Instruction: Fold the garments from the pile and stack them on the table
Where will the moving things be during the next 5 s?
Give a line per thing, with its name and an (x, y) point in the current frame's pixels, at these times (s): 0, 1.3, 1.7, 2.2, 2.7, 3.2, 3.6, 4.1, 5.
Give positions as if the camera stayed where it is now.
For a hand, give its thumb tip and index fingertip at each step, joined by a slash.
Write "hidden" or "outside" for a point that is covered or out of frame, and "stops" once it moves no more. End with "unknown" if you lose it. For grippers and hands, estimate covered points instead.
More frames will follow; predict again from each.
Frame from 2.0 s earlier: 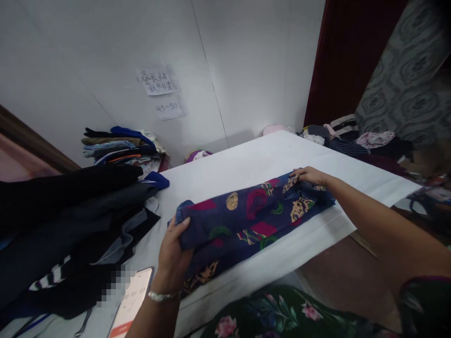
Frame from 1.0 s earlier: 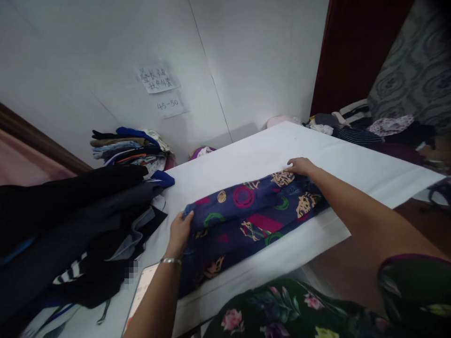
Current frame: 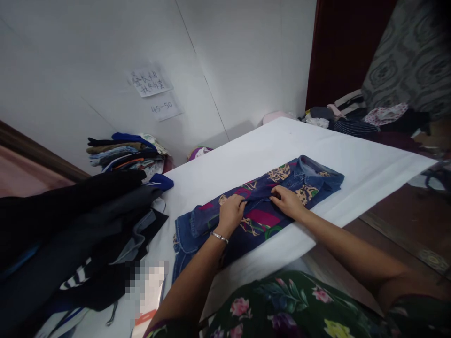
left hand: (245, 201)/(246, 203) (224, 224)/(221, 228) (201, 212)/(204, 207) (199, 204)/(200, 210) (199, 207)/(199, 216) (203, 209)/(202, 214) (205, 209)/(200, 209) (224, 217)/(217, 206) (223, 217)/(218, 206)
right hand: (271, 197)/(272, 196) (252, 206)/(250, 197) (253, 205)/(250, 195) (253, 205)/(249, 195) (253, 205)/(250, 195) (253, 206)/(249, 195) (251, 205)/(248, 196) (261, 190)/(260, 184) (290, 166)/(290, 165)

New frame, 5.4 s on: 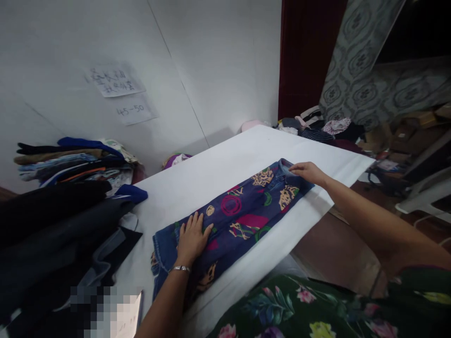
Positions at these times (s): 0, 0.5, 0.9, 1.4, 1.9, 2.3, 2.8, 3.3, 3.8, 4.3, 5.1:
blue patterned denim shirt: (241, 220) (241, 220) (242, 219) (247, 214) (261, 205) (261, 206) (261, 207) (259, 209) (255, 205) (253, 212) (255, 210)
left hand: (210, 225)/(202, 214) (219, 240)/(215, 225) (226, 255)/(219, 234) (233, 268)/(224, 236) (227, 259)/(221, 240) (221, 269)/(219, 254) (210, 267)/(218, 259) (204, 252)/(207, 244) (207, 239)/(213, 235) (212, 236)/(211, 237) (204, 214)/(206, 219)
right hand: (291, 172)/(287, 171) (303, 186)/(296, 185) (306, 178)/(303, 175) (303, 170)/(303, 161) (296, 172)/(292, 168) (252, 239)/(244, 235) (246, 240)/(240, 240) (235, 253)/(228, 257) (244, 216)/(237, 215) (250, 197)/(245, 199) (248, 187)/(244, 185)

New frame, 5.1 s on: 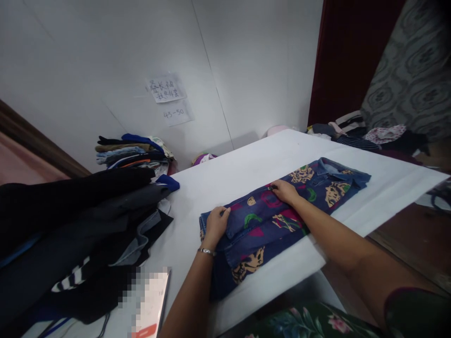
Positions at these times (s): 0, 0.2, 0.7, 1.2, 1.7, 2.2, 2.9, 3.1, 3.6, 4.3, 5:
left hand: (229, 209)/(230, 214) (227, 208)/(228, 215) (227, 210)/(228, 216) (227, 210)/(228, 216) (226, 210)/(228, 214) (252, 226)/(248, 212) (250, 225)/(249, 213) (247, 222)/(249, 212) (245, 222)/(250, 214) (243, 227)/(247, 214) (229, 213)/(228, 210)
right hand: (274, 189)/(269, 187) (274, 186)/(271, 187) (277, 185)/(273, 185) (297, 174)/(295, 175) (280, 189)/(279, 186) (293, 192)/(290, 185) (329, 189)/(322, 184) (306, 199)/(300, 191) (308, 198)/(301, 194) (308, 199)/(302, 187) (276, 226)/(268, 212)

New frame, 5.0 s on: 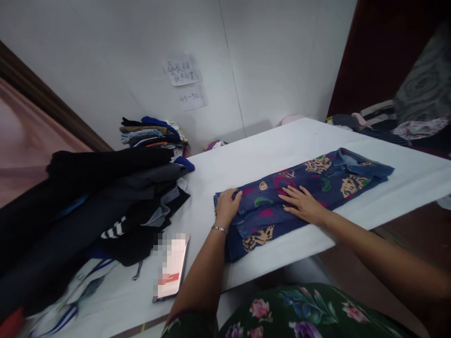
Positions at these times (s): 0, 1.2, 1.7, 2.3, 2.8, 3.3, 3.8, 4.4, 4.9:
left hand: (241, 193)/(239, 191) (258, 205)/(255, 195) (256, 205)/(253, 195) (256, 206)/(253, 195) (259, 203)/(257, 193) (315, 191)/(312, 188) (311, 187)/(309, 190) (291, 182)/(281, 175) (291, 183)/(282, 176)
right hand: (285, 208)/(278, 197) (289, 191)/(282, 181) (322, 163)/(319, 164) (324, 161)/(326, 157) (320, 171)/(319, 164) (314, 170)/(314, 164) (319, 170)/(318, 163) (309, 163)/(317, 158) (310, 164)/(317, 158)

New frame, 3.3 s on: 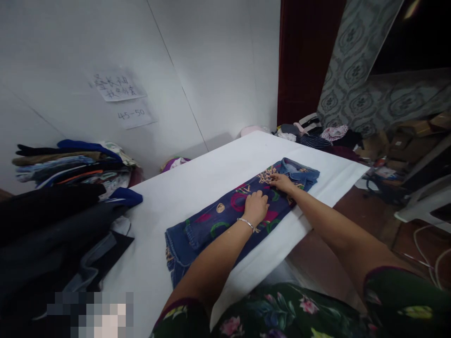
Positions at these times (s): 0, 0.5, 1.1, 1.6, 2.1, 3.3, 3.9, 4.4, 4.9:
blue patterned denim shirt: (249, 214) (250, 215) (250, 215) (249, 213) (249, 215) (254, 215) (226, 223) (221, 230) (222, 230)
left hand: (269, 205)/(266, 202) (265, 202)/(264, 204) (248, 199)/(240, 193) (248, 200)/(240, 194) (239, 199)/(232, 193) (188, 227)/(169, 230) (160, 247)/(147, 238) (151, 249)/(135, 246) (191, 253)/(189, 234)
right hand: (268, 183)/(267, 176) (272, 182)/(270, 174) (263, 176)/(269, 170) (264, 177)/(269, 170) (263, 174)/(268, 166) (293, 182)/(301, 176) (277, 196)/(273, 193) (247, 216)/(245, 203) (247, 220)/(244, 206)

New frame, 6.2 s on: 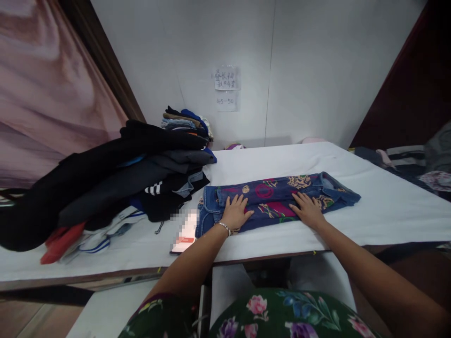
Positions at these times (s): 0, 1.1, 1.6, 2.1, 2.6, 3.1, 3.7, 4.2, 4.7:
left hand: (253, 211)/(249, 199) (236, 227)/(241, 211) (233, 219)/(239, 209) (237, 221)/(245, 211) (249, 207)/(242, 196) stops
right hand: (291, 205)/(291, 195) (323, 212)/(316, 198) (337, 187)/(347, 183) (350, 191)/(355, 185) (307, 186)/(310, 180) (300, 196)/(299, 187) (344, 205)/(342, 197) (364, 200)/(368, 196) (359, 205)/(354, 198)

